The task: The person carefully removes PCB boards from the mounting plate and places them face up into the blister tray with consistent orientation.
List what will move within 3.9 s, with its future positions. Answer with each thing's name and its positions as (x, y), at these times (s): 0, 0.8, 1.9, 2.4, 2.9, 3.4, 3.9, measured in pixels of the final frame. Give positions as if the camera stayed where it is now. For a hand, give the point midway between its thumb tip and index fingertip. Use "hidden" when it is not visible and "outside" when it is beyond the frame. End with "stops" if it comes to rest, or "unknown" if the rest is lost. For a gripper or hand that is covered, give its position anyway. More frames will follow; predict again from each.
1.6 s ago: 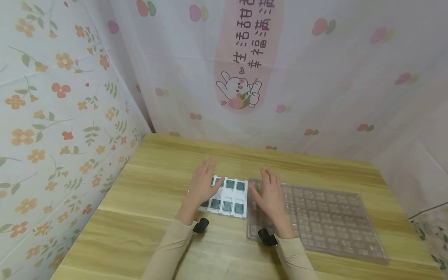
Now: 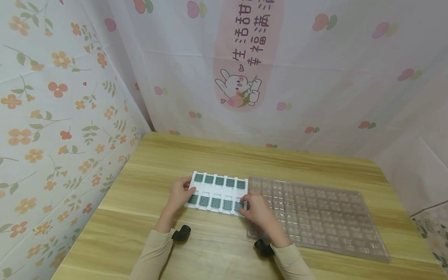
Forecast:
small green square PCB: (239, 207) (239, 206) (244, 200) (250, 195) (254, 191) (257, 184) (257, 182)
right hand: (242, 208) (242, 209) (246, 203) (251, 198) (256, 194) (259, 187) (259, 185)

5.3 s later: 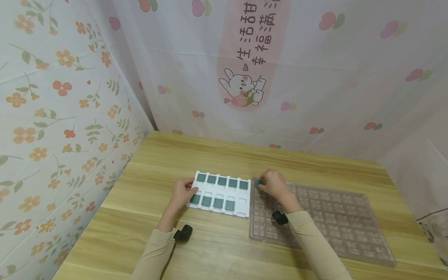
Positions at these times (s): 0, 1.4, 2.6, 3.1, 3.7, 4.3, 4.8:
right hand: (262, 185) (258, 190) (247, 197) (240, 201) (234, 205) stops

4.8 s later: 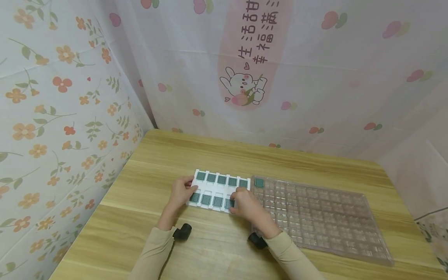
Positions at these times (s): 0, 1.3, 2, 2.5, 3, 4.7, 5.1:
small green square PCB: (230, 203) (240, 197) (251, 195) (259, 193) (265, 190) (269, 183) (269, 183)
right hand: (233, 206) (243, 200) (254, 198) (262, 196) (268, 193) (273, 186) (273, 186)

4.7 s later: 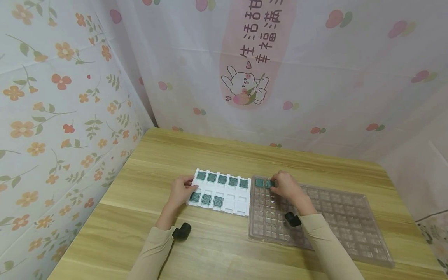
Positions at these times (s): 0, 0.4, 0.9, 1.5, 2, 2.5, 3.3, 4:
right hand: (274, 186) (274, 187) (273, 186) (267, 186) (259, 188) (249, 192) (234, 198) (223, 202)

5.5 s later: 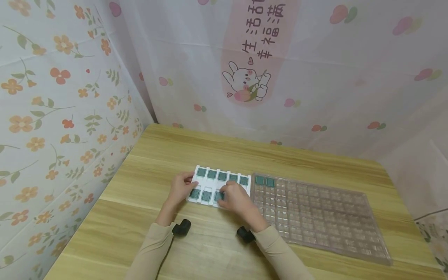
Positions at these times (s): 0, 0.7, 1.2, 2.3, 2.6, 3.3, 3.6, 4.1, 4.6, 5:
small green square PCB: (219, 196) (227, 193) (236, 191) (252, 190) (258, 190) (268, 189) (272, 189) (278, 186) stops
right hand: (222, 198) (230, 195) (238, 193) (254, 192) (260, 192) (272, 192) (275, 192) (281, 187) (284, 184) (284, 184)

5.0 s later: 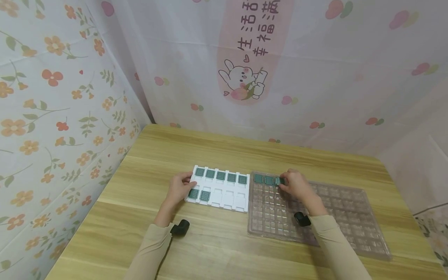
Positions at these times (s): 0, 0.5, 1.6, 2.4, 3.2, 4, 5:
right hand: (283, 183) (283, 182) (277, 183) (266, 186) (251, 188) (235, 191) (217, 194)

